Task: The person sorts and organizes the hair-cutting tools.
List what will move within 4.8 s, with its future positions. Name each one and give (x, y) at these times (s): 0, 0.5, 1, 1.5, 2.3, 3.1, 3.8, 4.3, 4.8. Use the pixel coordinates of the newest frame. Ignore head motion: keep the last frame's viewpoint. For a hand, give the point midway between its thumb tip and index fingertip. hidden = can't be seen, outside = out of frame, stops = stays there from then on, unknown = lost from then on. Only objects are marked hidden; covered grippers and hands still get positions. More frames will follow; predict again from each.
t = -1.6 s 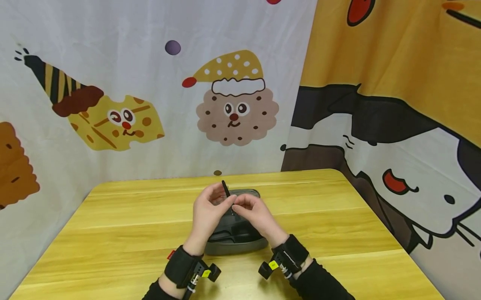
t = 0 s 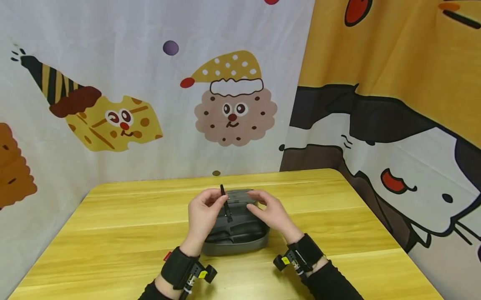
black hair clip: (225, 204) (225, 205) (223, 207) (226, 204) hidden (229, 219) (223, 221) stops
left hand: (228, 196) (228, 198) (228, 201) (231, 206) (230, 213) (230, 216) (225, 210) (207, 196) (197, 192)
right hand: (249, 200) (258, 201) (260, 210) (262, 214) (262, 215) (262, 215) (261, 209) (263, 201) (263, 192)

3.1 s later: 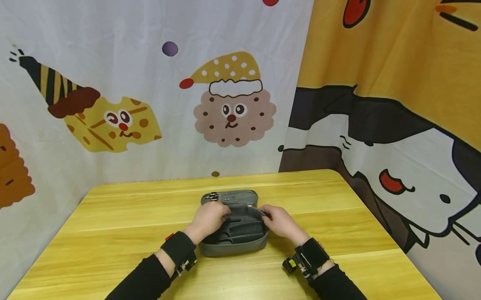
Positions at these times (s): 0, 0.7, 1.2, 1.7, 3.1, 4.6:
left hand: (229, 217) (224, 211) (206, 196) (196, 192) (204, 201) (208, 199)
right hand: (261, 215) (261, 210) (262, 201) (262, 193) (256, 198) (259, 188)

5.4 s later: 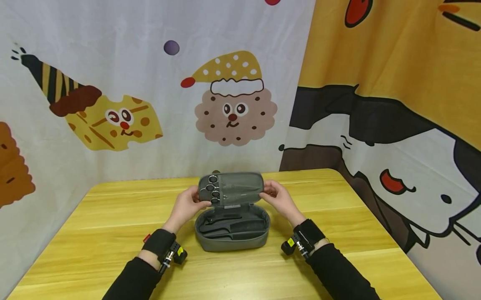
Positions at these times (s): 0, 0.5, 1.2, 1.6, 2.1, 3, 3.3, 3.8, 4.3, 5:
left hand: (208, 201) (210, 206) (206, 208) (207, 210) (206, 212) (206, 215) (204, 215) (206, 212) (211, 227) (214, 231)
right hand: (262, 192) (263, 197) (263, 204) (263, 206) (263, 213) (265, 218) (263, 215) (259, 204) (257, 204) (259, 213)

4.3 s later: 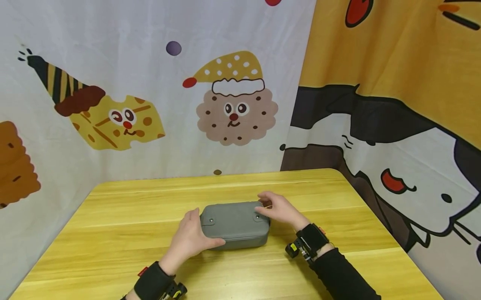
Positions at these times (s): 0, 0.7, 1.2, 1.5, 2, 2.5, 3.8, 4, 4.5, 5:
gray zippered tool case: (234, 225) (235, 225) (236, 224) (235, 221) (232, 218) (229, 218) stops
left hand: (212, 225) (215, 229) (214, 226) (213, 222) (209, 213) (209, 206) (209, 200) stops
right hand: (258, 203) (260, 212) (260, 213) (261, 214) (261, 219) (257, 227) (253, 233) (256, 226) (254, 220) (250, 225)

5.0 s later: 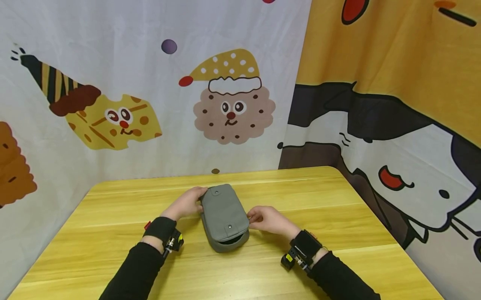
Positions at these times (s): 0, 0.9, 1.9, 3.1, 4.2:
left hand: (206, 198) (206, 198) (206, 203) (201, 217) (224, 211)
right hand: (248, 224) (254, 226) (262, 210) (258, 199) (257, 198)

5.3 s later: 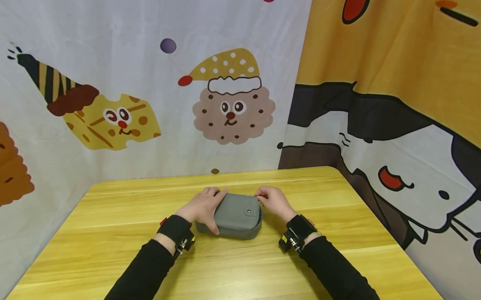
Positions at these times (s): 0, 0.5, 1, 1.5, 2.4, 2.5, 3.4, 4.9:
right hand: (257, 199) (259, 200) (262, 201) (265, 203) (268, 207) (268, 207) (269, 212) (270, 221)

